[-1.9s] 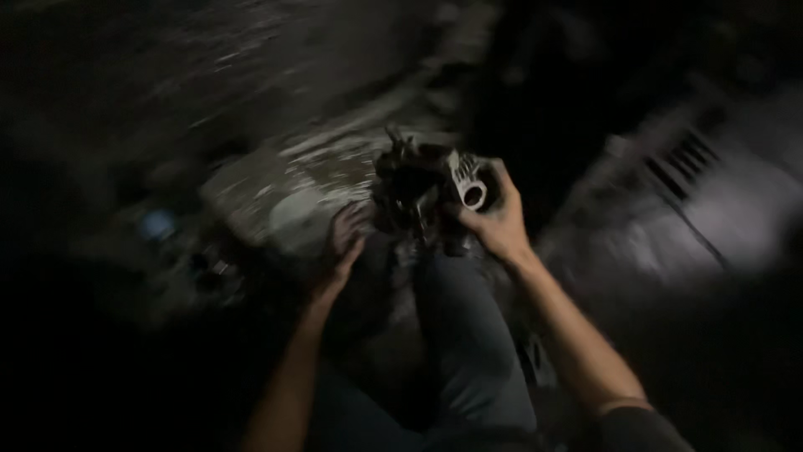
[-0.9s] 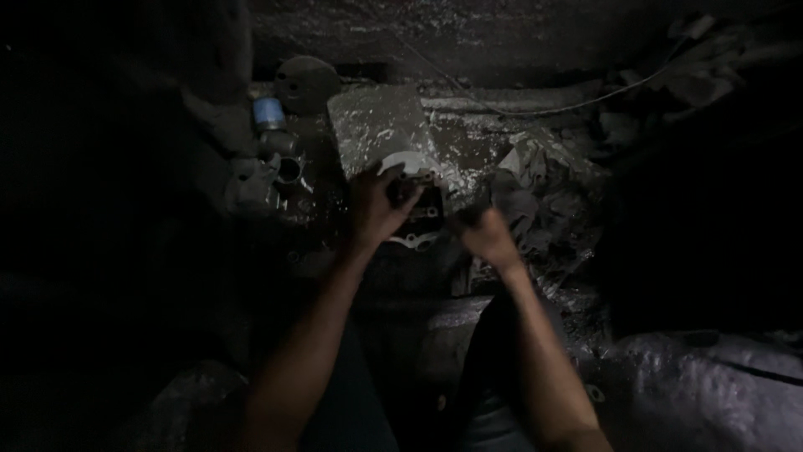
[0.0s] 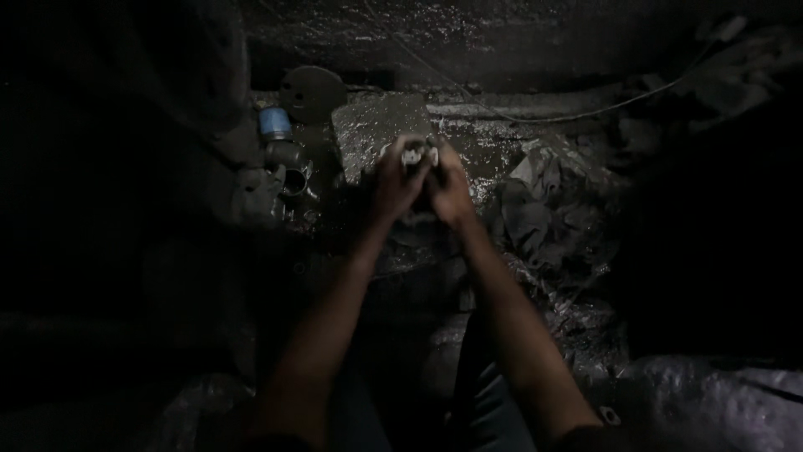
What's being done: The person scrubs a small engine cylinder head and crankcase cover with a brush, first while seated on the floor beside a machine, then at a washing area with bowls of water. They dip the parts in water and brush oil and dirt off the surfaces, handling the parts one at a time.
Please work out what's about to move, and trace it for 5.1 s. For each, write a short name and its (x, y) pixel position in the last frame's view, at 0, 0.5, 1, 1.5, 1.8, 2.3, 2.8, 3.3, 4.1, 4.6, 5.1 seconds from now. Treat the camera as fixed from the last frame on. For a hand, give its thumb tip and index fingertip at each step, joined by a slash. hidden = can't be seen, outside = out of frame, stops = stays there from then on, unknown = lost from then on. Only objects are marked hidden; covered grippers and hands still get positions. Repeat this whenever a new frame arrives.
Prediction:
dark oily cylinder head: (417, 186) (423, 205) (417, 205) (413, 198) (412, 224) (418, 222) (412, 226) (410, 222) (409, 154) stops
left hand: (430, 140)/(421, 127) (427, 166)/(419, 163) (423, 166)/(417, 166) (419, 159)/(415, 161) (414, 183)/(410, 182) (418, 175)/(411, 169) (413, 179)/(408, 177) (414, 180)/(411, 178) (416, 142)/(415, 139) (419, 129)/(419, 131) (420, 128)/(418, 125)
right hand: (427, 176)/(431, 144) (425, 188)/(437, 162) (420, 188)/(432, 164) (414, 180)/(409, 155) (419, 193)/(413, 173) (419, 190)/(419, 170) (416, 193)/(416, 170) (417, 194)/(422, 173) (427, 139)/(425, 130) (426, 137)/(423, 137) (423, 140)/(422, 140)

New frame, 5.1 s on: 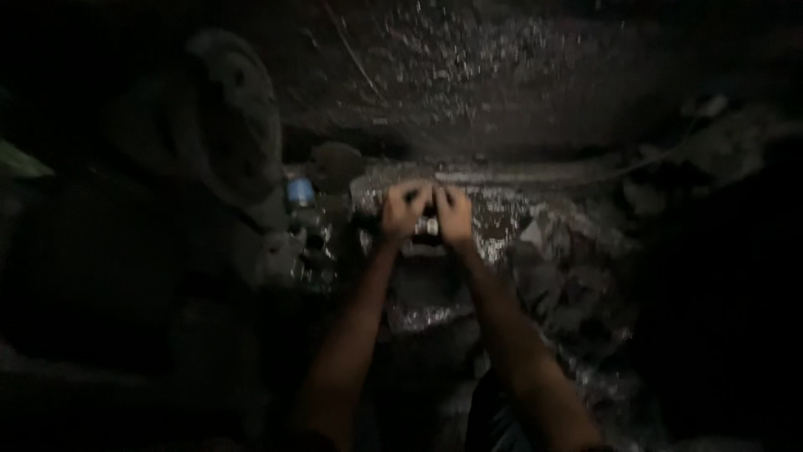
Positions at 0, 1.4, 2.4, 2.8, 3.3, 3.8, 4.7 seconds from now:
dark oily cylinder head: (424, 223) (430, 291) (432, 305) (429, 277) (424, 268) (423, 260) (426, 221)
left hand: (431, 198)/(429, 195) (429, 248)/(427, 241) (433, 265)/(431, 259) (428, 238)/(425, 236) (426, 236)/(425, 233) (424, 225)/(422, 226) (429, 196)/(428, 197)
right hand: (435, 209)/(435, 208) (439, 241)/(441, 235) (440, 251)/(439, 248) (435, 239)/(434, 237) (435, 231)/(435, 234) (433, 232)/(431, 230) (444, 208)/(436, 208)

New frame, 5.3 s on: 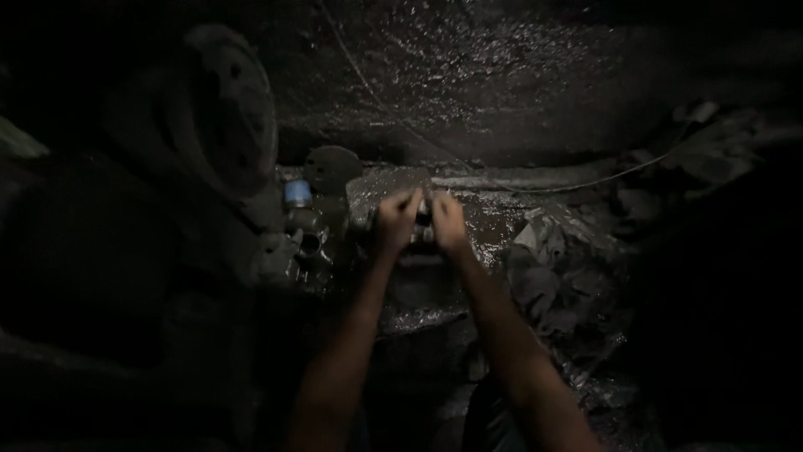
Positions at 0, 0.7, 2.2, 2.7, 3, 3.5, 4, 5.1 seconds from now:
dark oily cylinder head: (422, 227) (424, 303) (408, 292) (406, 290) (413, 231) (414, 233) (419, 237) (416, 225)
left hand: (422, 204)/(421, 204) (425, 256)/(422, 251) (407, 249)/(404, 245) (404, 243)/(405, 245) (412, 216)/(413, 213) (414, 219)/(413, 221) (420, 225)/(419, 218) (418, 206)/(416, 205)
right hand: (436, 208)/(431, 204) (435, 249)/(432, 243) (422, 255)/(422, 248) (418, 250)/(417, 246) (431, 216)/(430, 215) (429, 219)/(426, 222) (435, 223)/(431, 224) (428, 208)/(426, 210)

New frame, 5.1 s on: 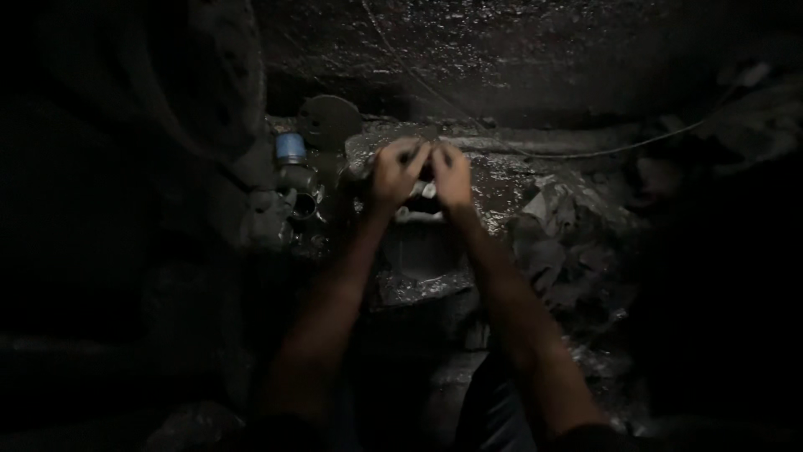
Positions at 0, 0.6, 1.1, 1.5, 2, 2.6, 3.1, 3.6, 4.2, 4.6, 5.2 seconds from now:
dark oily cylinder head: (420, 188) (412, 259) (410, 256) (417, 189) (421, 200) (408, 200) (406, 195) (405, 190) (397, 235) (407, 184) (405, 216)
left hand: (425, 168)/(423, 166) (418, 220)/(411, 228) (407, 213)/(407, 209) (414, 165)/(415, 170) (424, 188)/(429, 176) (408, 182)/(409, 182) (403, 175)/(404, 171) (404, 172)/(404, 170) (395, 196)/(391, 200) (406, 169)/(406, 169) (409, 201)/(403, 186)
right hand: (435, 170)/(432, 172) (424, 221)/(423, 222) (423, 216)/(424, 214) (433, 174)/(431, 179) (439, 186)/(441, 188) (426, 185)/(422, 186) (422, 182)/(417, 183) (419, 178)/(417, 176) (407, 201)/(407, 200) (421, 168)/(419, 168) (419, 193)/(422, 197)

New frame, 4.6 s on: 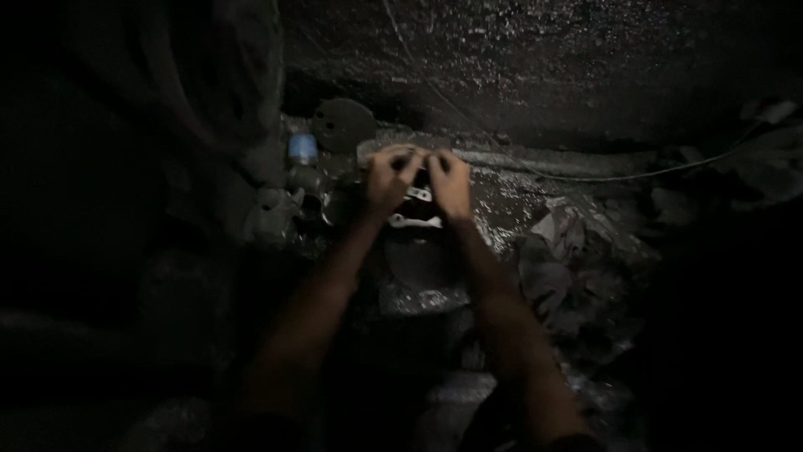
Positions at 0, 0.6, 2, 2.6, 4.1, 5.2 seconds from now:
dark oily cylinder head: (417, 195) (411, 227) (431, 203) (420, 203) (431, 197) (409, 283)
left hand: (416, 179)/(417, 179) (417, 212)/(412, 196) (428, 188)/(426, 188) (423, 192)/(419, 190) (444, 178)/(441, 176) (416, 253)/(406, 243)
right hand: (431, 179)/(430, 179) (427, 204)/(430, 208) (444, 189)/(441, 193) (439, 185)/(435, 190) (451, 182)/(448, 185) (562, 413)/(576, 393)

